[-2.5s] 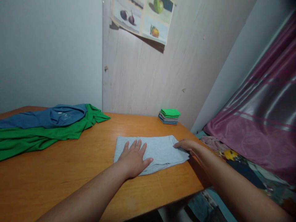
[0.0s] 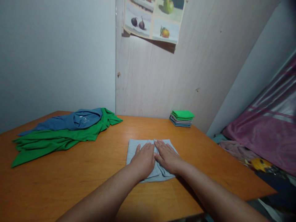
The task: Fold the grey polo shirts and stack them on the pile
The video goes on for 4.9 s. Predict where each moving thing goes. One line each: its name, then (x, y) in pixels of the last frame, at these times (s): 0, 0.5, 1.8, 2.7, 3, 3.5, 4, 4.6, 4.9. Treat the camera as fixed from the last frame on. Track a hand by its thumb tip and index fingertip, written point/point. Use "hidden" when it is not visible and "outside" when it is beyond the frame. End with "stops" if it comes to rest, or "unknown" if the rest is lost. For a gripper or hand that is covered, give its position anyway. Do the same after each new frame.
grey polo shirt: (156, 162) (160, 159) (142, 159) (155, 163) (150, 159) (149, 161) (150, 154) (150, 156) (151, 157)
left hand: (153, 157)/(155, 147) (157, 155)/(158, 149) (140, 128)/(142, 135) (140, 152)/(136, 158) (133, 148)/(131, 151) (139, 154)/(141, 152) (138, 150)/(141, 151) (136, 149)/(138, 149) (135, 145)/(137, 146)
right hand: (154, 155)/(155, 143) (173, 150)/(178, 155) (135, 155)/(137, 156) (174, 152)/(167, 148) (142, 172)/(143, 163) (150, 149)/(150, 151) (149, 164)/(144, 155) (148, 168)/(142, 161) (144, 176)/(138, 165)

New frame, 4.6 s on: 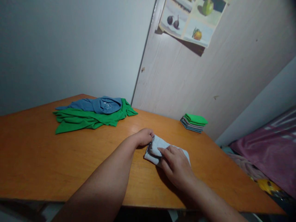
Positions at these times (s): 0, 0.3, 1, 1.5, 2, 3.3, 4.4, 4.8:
grey polo shirt: (164, 150) (165, 151) (166, 155) (164, 154) (172, 155) (171, 156) (167, 153) (167, 154)
left hand: (150, 141)/(152, 142) (150, 137)/(151, 139) (165, 143)/(159, 135) (164, 147)/(157, 134) (169, 166)/(168, 146) (170, 154)/(169, 147) (167, 166)/(174, 156) (168, 174)/(176, 162)
right hand: (163, 160)/(157, 152) (160, 165)/(154, 155) (198, 160)/(193, 157) (191, 171)/(188, 171) (186, 169)/(181, 162) (185, 159)/(185, 149) (179, 151)/(174, 153) (181, 151)/(178, 152)

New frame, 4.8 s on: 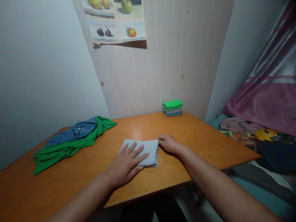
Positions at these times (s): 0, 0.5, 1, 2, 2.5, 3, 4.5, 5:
grey polo shirt: (142, 151) (143, 153) (140, 152) (136, 154) (136, 153) (140, 153) (143, 153) (150, 170)
left hand: (142, 170)/(149, 155) (136, 144)/(138, 138) (138, 151)/(138, 142) (121, 135)/(126, 137) (122, 136)/(126, 139) (122, 135)/(127, 139) (139, 146)/(138, 142) (145, 167)/(141, 160)
right hand: (159, 142)/(157, 145) (148, 131)/(148, 136) (137, 156)/(143, 144) (127, 157)/(132, 143) (129, 157)/(134, 143) (118, 159)/(125, 145) (156, 165)/(154, 169) (163, 196)/(157, 202)

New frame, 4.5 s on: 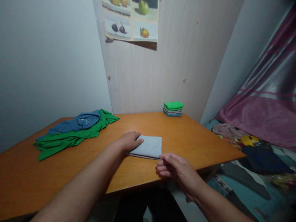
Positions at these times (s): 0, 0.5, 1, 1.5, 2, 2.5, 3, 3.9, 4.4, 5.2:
grey polo shirt: (146, 147) (154, 161) (160, 169) (162, 176) (168, 163) (182, 120) (180, 98) (173, 101) stops
left hand: (144, 140)/(141, 137) (151, 158)/(146, 153) (154, 156)/(147, 162) (161, 162)/(151, 165) (166, 152)/(160, 151) (153, 133)/(150, 132) (152, 138)/(151, 136) stops
right hand: (164, 155)/(160, 159) (169, 182)/(161, 188) (167, 185)/(165, 183) (171, 181)/(165, 175) (178, 170)/(171, 162) (187, 122)/(187, 120) (181, 99)/(181, 98) (174, 101)/(174, 100) (182, 97)/(178, 100) (180, 96)/(179, 94)

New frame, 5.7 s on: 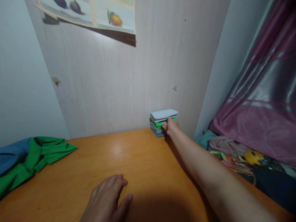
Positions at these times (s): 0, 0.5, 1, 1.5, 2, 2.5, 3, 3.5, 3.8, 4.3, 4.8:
grey polo shirt: (164, 115) (164, 114) (156, 116) (133, 195) (119, 202) (111, 210) (102, 220) (115, 208) (118, 203) (115, 201) (114, 201)
left hand: (128, 196)/(126, 186) (128, 195)/(126, 185) (125, 186)/(123, 179) (123, 180)/(127, 188) (94, 204)/(94, 202) (101, 218)/(91, 208) outside outside/(6, 221) outside/(31, 217) (43, 211)/(64, 184) (47, 207)/(72, 185)
right hand: (168, 117)/(166, 119) (164, 113)/(163, 116) (160, 117)/(160, 119) (136, 169)/(134, 177) unknown

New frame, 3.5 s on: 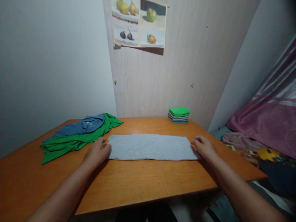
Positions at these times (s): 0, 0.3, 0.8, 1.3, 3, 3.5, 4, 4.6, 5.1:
grey polo shirt: (150, 147) (150, 148) (148, 148) (147, 149) (149, 149) (150, 167) (150, 169) (148, 163) (149, 162)
left hand: (111, 145)/(109, 142) (114, 150)/(114, 144) (119, 143)/(123, 136) (119, 143)/(126, 138) (107, 150)/(112, 150) unknown
right hand: (191, 141)/(190, 140) (183, 148)/(183, 143) (176, 143)/(170, 139) (175, 142)/(169, 138) (192, 160)/(189, 159) (215, 192)/(207, 189) (212, 180)/(204, 175) (199, 171)/(194, 162) unknown

